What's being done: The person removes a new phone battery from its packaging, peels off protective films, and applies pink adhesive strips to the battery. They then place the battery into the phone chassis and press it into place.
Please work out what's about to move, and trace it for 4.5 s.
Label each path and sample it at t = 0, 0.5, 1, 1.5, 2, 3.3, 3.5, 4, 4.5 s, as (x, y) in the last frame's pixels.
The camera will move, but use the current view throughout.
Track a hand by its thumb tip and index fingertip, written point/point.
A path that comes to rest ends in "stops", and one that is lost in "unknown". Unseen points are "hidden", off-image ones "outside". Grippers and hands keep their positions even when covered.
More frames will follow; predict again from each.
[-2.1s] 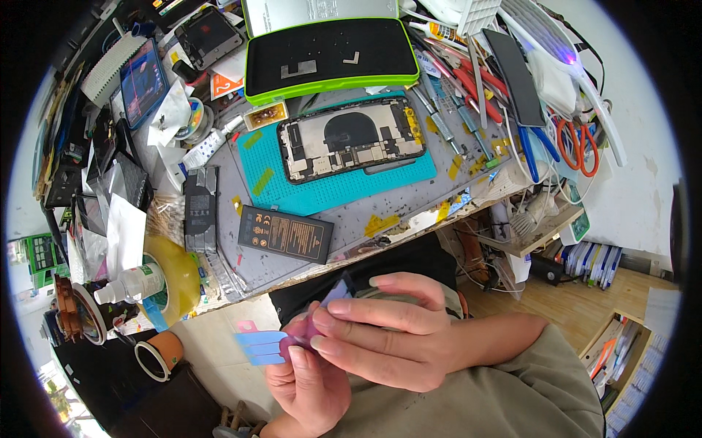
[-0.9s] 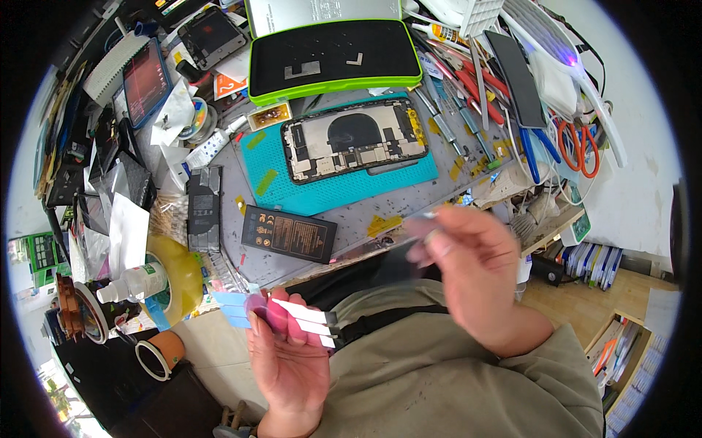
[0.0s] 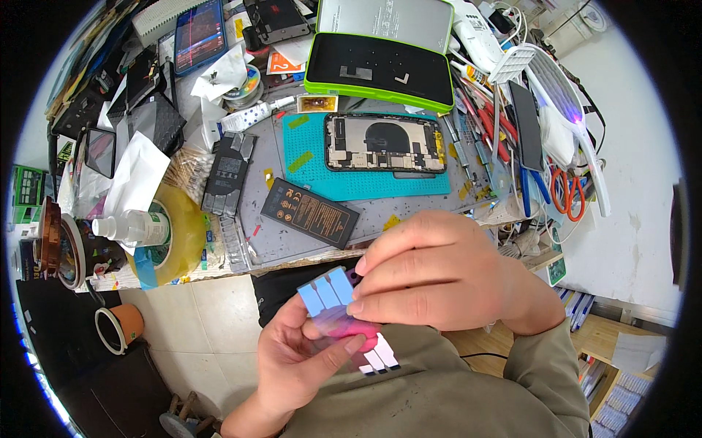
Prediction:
pink adhesive strip sheet: (349, 326) (351, 329) (311, 333) (293, 337) (294, 335) (321, 305) (324, 307) (314, 305) (299, 294)
translucent blue protective film: (328, 296) (334, 292) (242, 281) (221, 291) (194, 190) hidden hidden hidden hidden
left hand: (354, 339)/(339, 283) (354, 344)/(360, 315) (319, 347)/(318, 322) (299, 348)/(293, 321) (301, 349)/(295, 317) (308, 313)/(311, 294) (311, 319)/(318, 266) (286, 334)/(310, 295) (279, 303)/(287, 286)
right hand: (380, 309)/(362, 307) (363, 265)/(337, 262) (247, 239)/(228, 229) (218, 241)/(205, 236) (186, 165)/(182, 155) (337, 331)/(340, 287) (339, 328)/(339, 309) (354, 316)/(345, 299) (361, 265)/(357, 232)

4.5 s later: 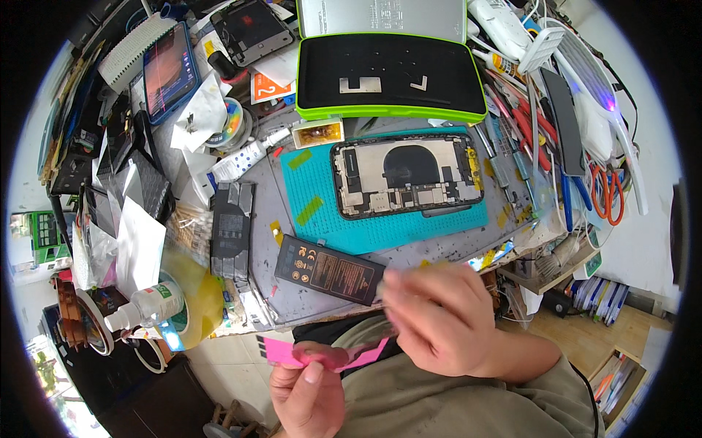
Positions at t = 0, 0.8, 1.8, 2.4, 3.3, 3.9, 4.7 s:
pink adhesive strip sheet: (326, 355) (329, 368) (317, 294) (325, 288) (325, 272) stops
left hand: (306, 366)/(313, 349) (304, 378)/(319, 375) (291, 311)/(300, 309) (296, 309)/(296, 302) (297, 285)/(294, 298) stops
right hand: (389, 323)/(382, 298) (360, 315)/(358, 291) (401, 286)/(391, 262) (389, 279)/(403, 271) (381, 269)/(398, 263) stops

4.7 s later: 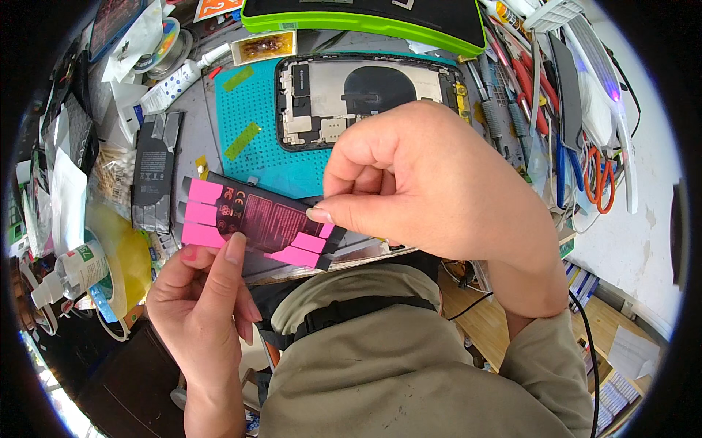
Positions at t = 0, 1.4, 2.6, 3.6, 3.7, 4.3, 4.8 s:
pink adhesive strip sheet: (259, 222) (260, 217) (261, 218) (272, 220) (272, 219) (277, 223) (263, 230)
left hand: (231, 244)/(225, 260) (238, 241)/(238, 259) (239, 241)/(236, 256) (242, 240)/(244, 252) (242, 240)/(244, 251) (232, 240)/(245, 253) (230, 251)/(241, 267)
right hand: (332, 214)/(352, 208) (334, 215)/(355, 206) (332, 206)/(353, 201) (335, 212)/(355, 207) (335, 212)/(354, 206) (304, 192)/(305, 173) (303, 233)/(277, 210)

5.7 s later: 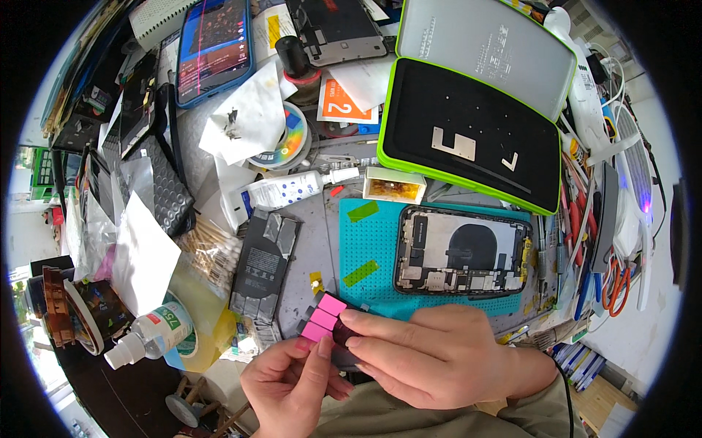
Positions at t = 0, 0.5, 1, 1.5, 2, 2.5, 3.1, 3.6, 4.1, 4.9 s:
black phone battery with gold lettering: (346, 333) (346, 333) (346, 333) (346, 333) (346, 333) (346, 333) (369, 335) (355, 376) (373, 398) (357, 404)
pink adhesive strip sheet: (342, 332) (341, 334) (350, 321) (350, 321) (350, 321) (350, 321) (364, 316) (350, 360) (358, 380) (342, 386)
left hand: (317, 342)/(324, 349) (318, 342)/(326, 348) (316, 376)/(315, 373) (379, 393)/(361, 350) (373, 387)/(348, 342) (344, 412)/(335, 390) (335, 391)/(344, 358) (315, 402)/(350, 372) (318, 434)/(373, 386) (309, 435)/(355, 378)
right hand: (387, 365)/(369, 338) (367, 356)/(363, 339) (372, 348)/(361, 337) (379, 340)/(352, 328) (384, 341)/(359, 330) (398, 374)/(429, 328) (377, 346)/(404, 296) (391, 431)/(483, 386) (400, 432)/(396, 420) (405, 430)/(389, 435)

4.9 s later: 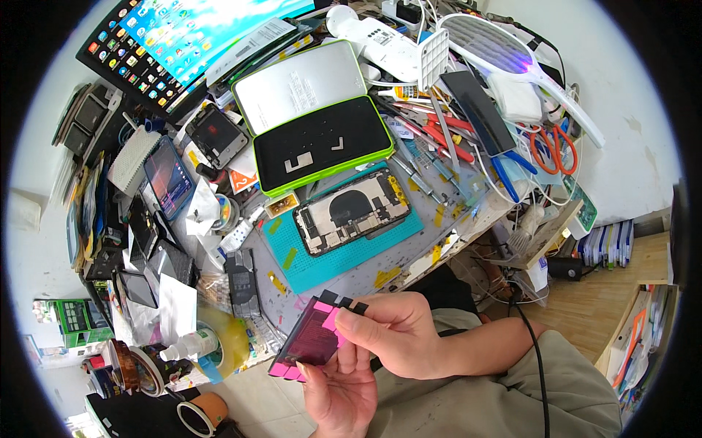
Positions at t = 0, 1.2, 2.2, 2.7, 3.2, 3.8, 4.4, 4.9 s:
black phone battery with gold lettering: (316, 337) (310, 331) (317, 323) (347, 363) (363, 382) (366, 410) (369, 390) (318, 356)
pink adhesive strip sheet: (316, 338) (310, 331) (318, 323) hidden hidden hidden hidden hidden
left hand: (290, 369)/(309, 320) (288, 363)/(309, 318) (290, 357)/(313, 322) (351, 380)/(362, 373) (354, 396)/(365, 390) (360, 415)/(367, 406) (359, 403)/(364, 396) (317, 368)/(315, 328)
right hand: (340, 336)/(336, 347) (330, 335)/(320, 333) (334, 343)/(336, 338) (376, 347)/(332, 345) (383, 361)/(330, 343) (385, 361)/(373, 350) (351, 353)/(369, 373) (364, 353)/(362, 361)

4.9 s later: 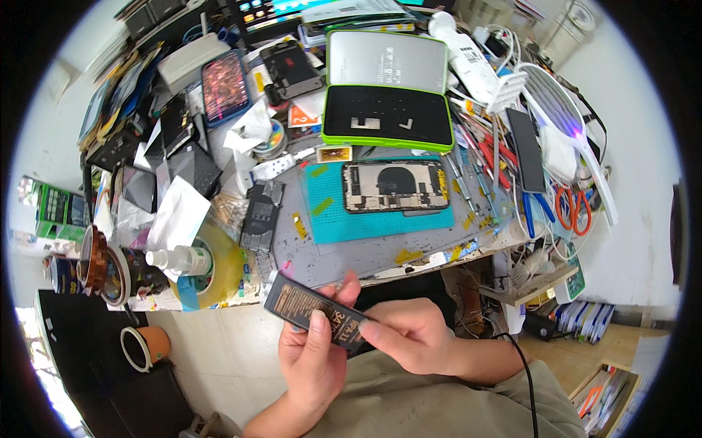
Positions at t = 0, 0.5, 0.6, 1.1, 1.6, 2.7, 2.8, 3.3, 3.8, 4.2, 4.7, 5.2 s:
black phone battery with gold lettering: (318, 313) (361, 356) (362, 361) (368, 378) (355, 375) (362, 321) (360, 319) (353, 324) (325, 333) (344, 348) (343, 338) (342, 333)
pink adhesive strip sheet: hidden hidden hidden hidden hidden hidden hidden hidden (324, 333) (344, 348) (343, 338) (332, 345)
left hand: (323, 322)/(329, 282) (369, 362)/(389, 350) (370, 368)/(391, 353) (368, 379)/(392, 373) (357, 381)/(379, 372) (358, 343)/(367, 330) (357, 341)/(366, 327) (356, 329)/(313, 297) (330, 370)/(351, 333) (346, 363)/(353, 344) (343, 349)/(346, 345) (337, 344)/(346, 346)
right hand: (372, 321)/(362, 331) (399, 355)/(345, 333) (401, 352)/(348, 334) (384, 335)/(353, 326) (375, 319)/(359, 307) (379, 300)/(372, 295) (378, 305)/(368, 298) (361, 334)/(354, 306) (349, 347)/(351, 316) (323, 345)/(319, 324) (320, 343)/(317, 336) (327, 338)/(319, 330)

